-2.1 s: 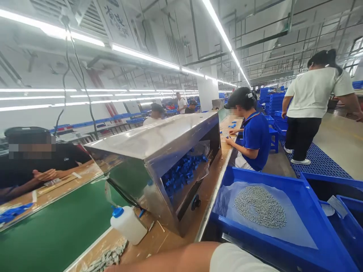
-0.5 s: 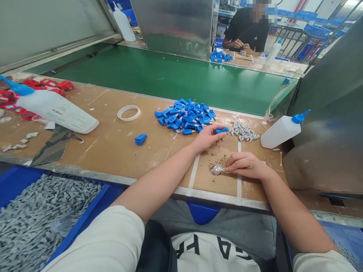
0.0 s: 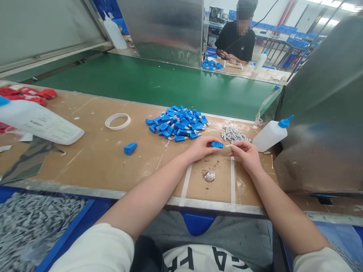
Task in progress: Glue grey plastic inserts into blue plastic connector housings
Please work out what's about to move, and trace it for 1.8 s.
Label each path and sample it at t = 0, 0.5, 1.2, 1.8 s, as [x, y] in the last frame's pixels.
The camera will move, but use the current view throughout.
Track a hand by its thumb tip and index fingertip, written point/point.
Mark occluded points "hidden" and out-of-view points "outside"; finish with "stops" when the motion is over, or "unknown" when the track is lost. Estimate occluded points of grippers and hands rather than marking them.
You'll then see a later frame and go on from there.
blue plastic connector housing: [217, 144] [218, 147] [210, 153] [212, 151]
small grey plastic insert: [229, 146] [227, 148] [216, 154] [218, 153]
left hand: [222, 151]/[222, 146] [223, 152]/[224, 149] [207, 127]/[221, 134] [214, 131]/[223, 135]
right hand: [231, 146]/[231, 147] [226, 149]/[227, 149] [215, 155]/[218, 161] [217, 153]/[219, 159]

